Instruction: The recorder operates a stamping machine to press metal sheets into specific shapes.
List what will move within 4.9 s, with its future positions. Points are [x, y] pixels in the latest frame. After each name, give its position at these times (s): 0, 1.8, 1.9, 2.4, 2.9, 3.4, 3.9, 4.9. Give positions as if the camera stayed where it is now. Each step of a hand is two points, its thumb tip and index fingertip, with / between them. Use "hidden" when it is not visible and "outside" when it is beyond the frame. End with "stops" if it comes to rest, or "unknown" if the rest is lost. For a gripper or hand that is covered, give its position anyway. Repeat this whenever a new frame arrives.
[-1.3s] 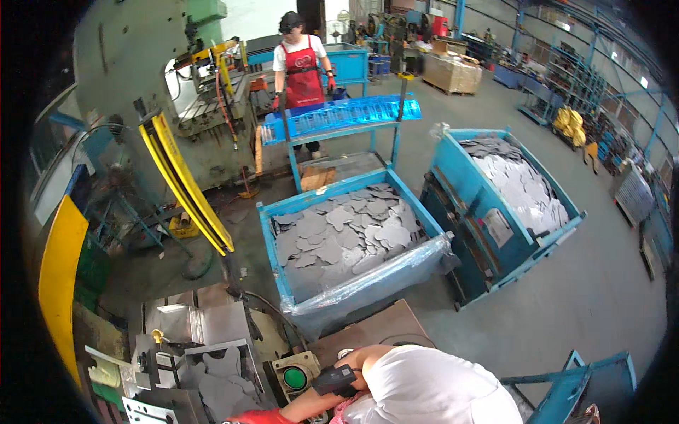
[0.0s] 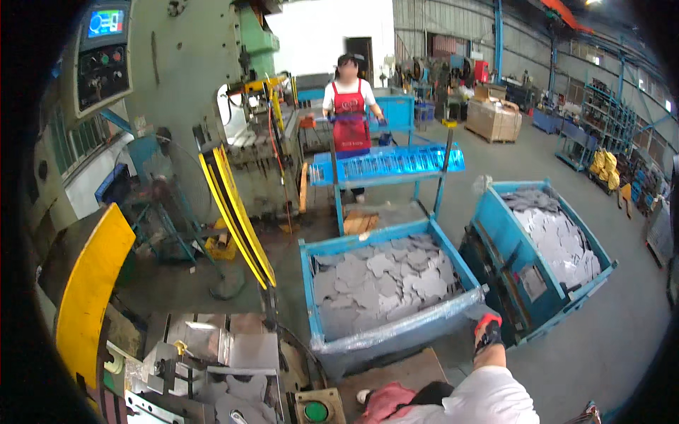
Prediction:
flat gray metal blank: [478, 313] [463, 332] [461, 329] [417, 323] [352, 333] outside outside outside
silver wrench-like hand tool: [239, 419] outside outside outside outside outside outside outside
left hand: outside [263, 407]/[247, 404] outside outside outside outside outside outside
right hand: [491, 313]/[490, 313] [472, 334]/[478, 330] [471, 331]/[478, 327] [428, 322]/[431, 318] [370, 324]/[368, 314] [182, 409]/[166, 398] outside/[145, 421] [324, 388]/[326, 382]

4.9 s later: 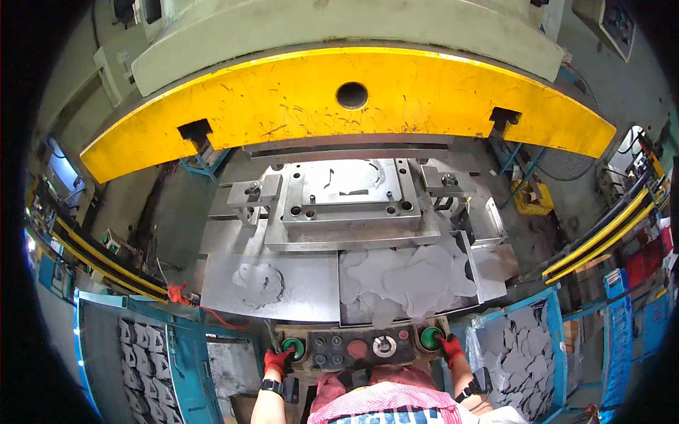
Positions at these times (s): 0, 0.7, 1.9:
silver wrench-like hand tool: [274, 340] [272, 336] [343, 224]
left hand: [293, 348]/[276, 345] [295, 348]/[277, 345] [364, 211]/[357, 221]
right hand: [437, 335]/[440, 334] [435, 338]/[448, 337] [466, 340]/[462, 340]

